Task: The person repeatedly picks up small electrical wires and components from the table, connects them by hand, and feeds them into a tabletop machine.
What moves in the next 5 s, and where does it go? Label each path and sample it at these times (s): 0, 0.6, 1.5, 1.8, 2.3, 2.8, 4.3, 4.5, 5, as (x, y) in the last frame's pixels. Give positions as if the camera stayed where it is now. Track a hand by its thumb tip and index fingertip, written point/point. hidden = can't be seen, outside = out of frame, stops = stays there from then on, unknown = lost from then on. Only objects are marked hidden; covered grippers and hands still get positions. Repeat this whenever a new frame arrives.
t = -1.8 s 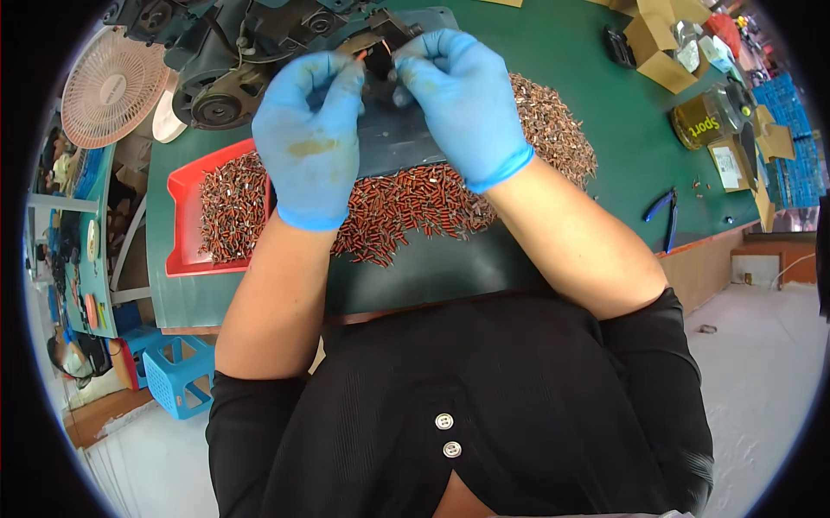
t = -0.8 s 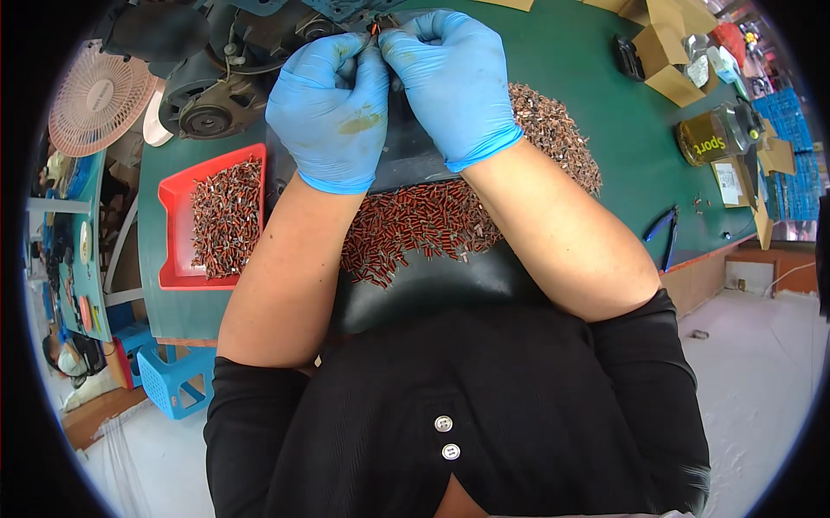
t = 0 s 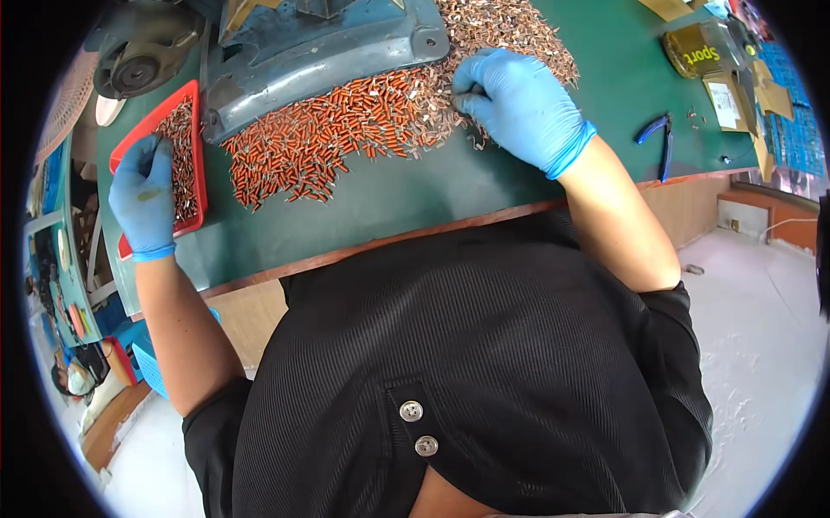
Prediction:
short copper wire piece: hidden (437, 78) hidden hidden (340, 176) (330, 141) hidden outside hidden
left hand: (164, 142)/(158, 138) (426, 95)/(419, 71) (306, 184)/(309, 171) (301, 224)/(306, 213) (308, 179)/(309, 170) (312, 146)/(326, 133) outside outside outside
right hand: (467, 96)/(465, 82) (456, 97)/(445, 81) (394, 147)/(390, 134) (377, 165)/(376, 153) (364, 175)/(358, 163) (351, 150)/(339, 141) outside outside outside

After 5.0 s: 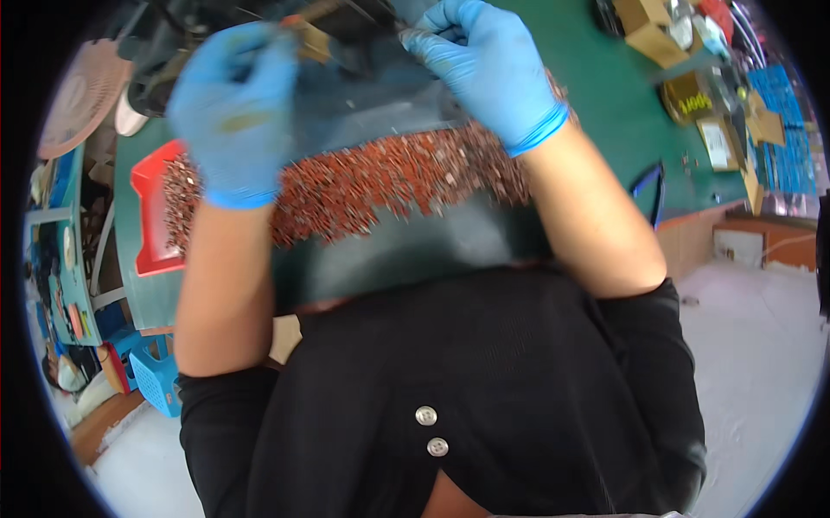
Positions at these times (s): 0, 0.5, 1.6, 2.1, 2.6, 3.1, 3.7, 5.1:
short copper wire piece: hidden hidden (511, 149) (510, 161) (499, 163) (499, 167) (492, 185) hidden
left hand: (277, 41)/(266, 35) (238, 176)/(231, 163) (507, 157)/(498, 148) (505, 170)/(502, 169) (490, 168)/(492, 150) (482, 167)/(487, 153) (485, 199)/(484, 176) (410, 239)/(410, 228)
right hand: (418, 45)/(425, 45) (507, 173)/(507, 160) (519, 161)/(515, 139) (520, 169)/(511, 150) (504, 179)/(494, 162) (507, 178)/(513, 156) (490, 197)/(481, 182) (449, 232)/(448, 216)

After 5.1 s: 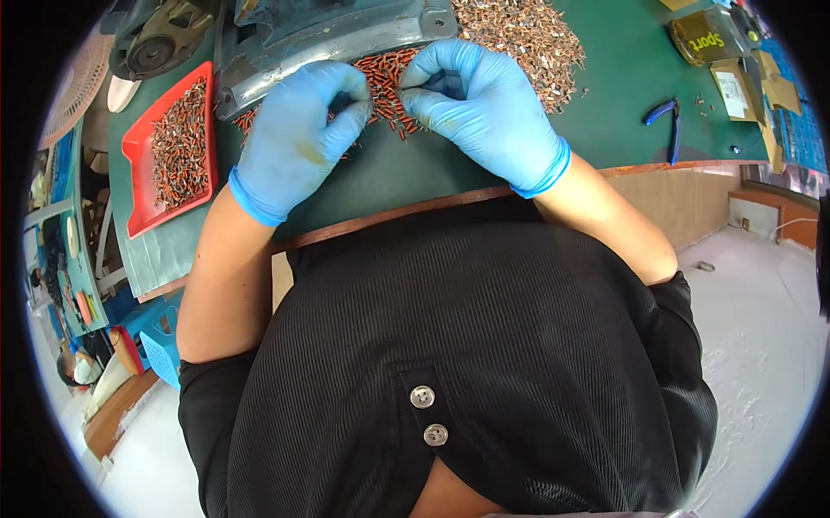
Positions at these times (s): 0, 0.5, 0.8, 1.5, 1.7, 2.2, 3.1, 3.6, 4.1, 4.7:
short copper wire piece: hidden (362, 36) outside hidden outside outside hidden hidden hidden hidden
small orange coil component: hidden (351, 60) (302, 0) outside outside outside hidden hidden hidden hidden
left hand: (363, 116)/(363, 104) (334, 70)/(341, 51) (286, 8)/(285, 3) outside outside outside (178, 243)/(160, 222) (216, 283)/(195, 265) (194, 287)/(178, 272) (215, 314)/(198, 304)
right hand: (407, 103)/(404, 85) (361, 45)/(365, 32) outside outside outside outside (407, 63)/(402, 39) (386, 112)/(373, 100) (358, 101)/(345, 94) (408, 127)/(408, 115)

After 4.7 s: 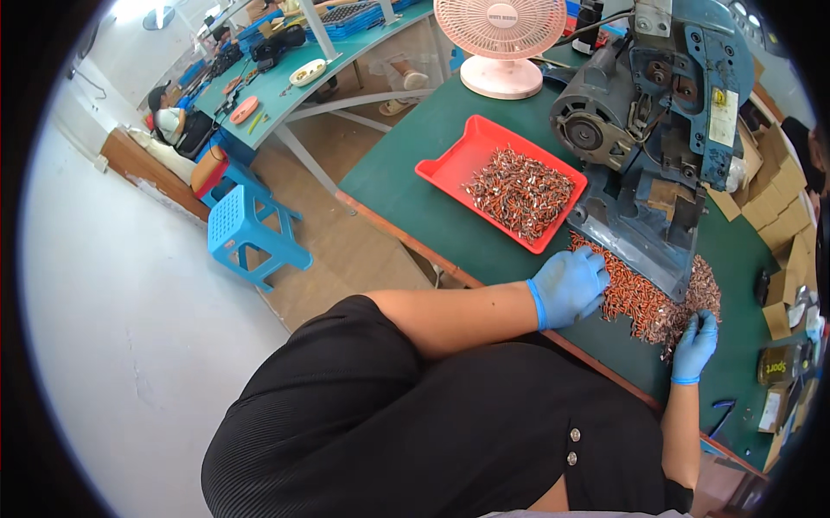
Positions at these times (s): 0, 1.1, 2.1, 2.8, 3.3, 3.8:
left hand: (600, 300)/(595, 285) (649, 307)/(658, 282) (697, 310)/(698, 309) (689, 320)/(691, 321) (682, 326)/(683, 315) (673, 336)/(675, 328)
right hand: (696, 317)/(699, 314) (722, 313)/(728, 301) (705, 308)/(709, 299) (689, 326)/(691, 312) (681, 328)/(688, 316) (675, 338)/(682, 328)

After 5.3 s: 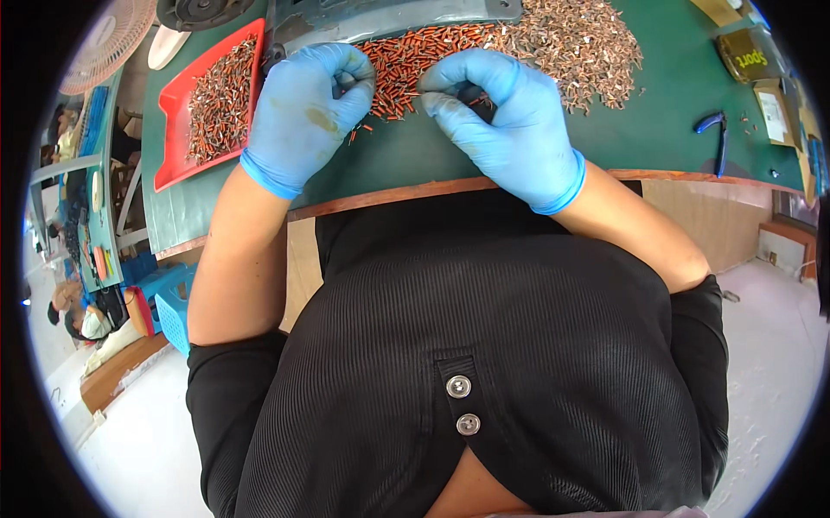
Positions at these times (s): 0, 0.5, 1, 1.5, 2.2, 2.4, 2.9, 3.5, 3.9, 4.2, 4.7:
short copper wire piece: (414, 93) (414, 101) (414, 115) (435, 77) hidden hidden hidden hidden hidden hidden hidden
small orange coil component: hidden hidden (408, 77) (428, 92) hidden hidden hidden hidden outside hidden hidden
left hand: (366, 95)/(367, 85) (355, 132)/(363, 119) (383, 94)/(411, 90) (419, 107)/(413, 88) outside unknown
right hand: (438, 100)/(434, 87) (439, 98)/(437, 84) (442, 119)/(446, 107) (446, 80)/(447, 69) outside unknown

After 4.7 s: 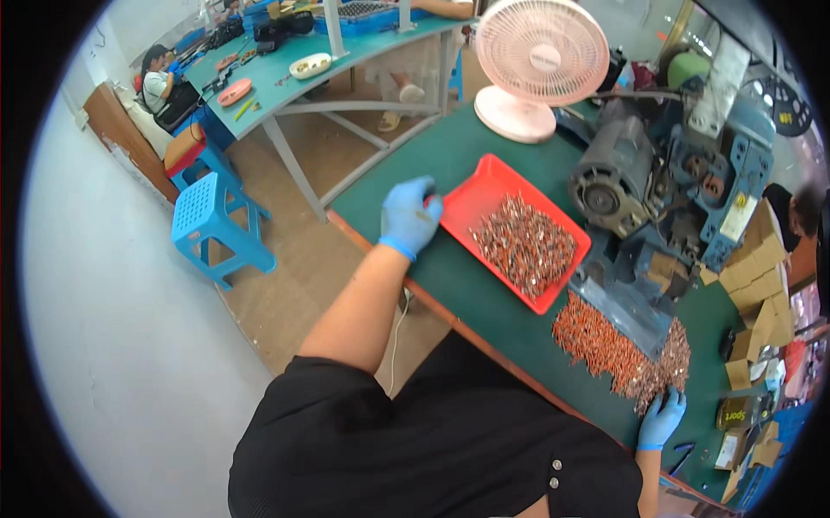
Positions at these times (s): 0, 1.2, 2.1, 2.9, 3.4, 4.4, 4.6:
left hand: (436, 198)/(432, 184) (454, 214)/(444, 201) (519, 203)/(513, 200) (525, 217)/(504, 201) (523, 209)/(508, 191) (466, 215)/(461, 204) (456, 231)/(448, 215)
right hand: (662, 397)/(673, 387) (673, 413)/(678, 404) (688, 399)/(689, 398) (694, 405)/(695, 402) (709, 398)/(713, 395) (670, 408)/(672, 408) (664, 412)/(667, 410)

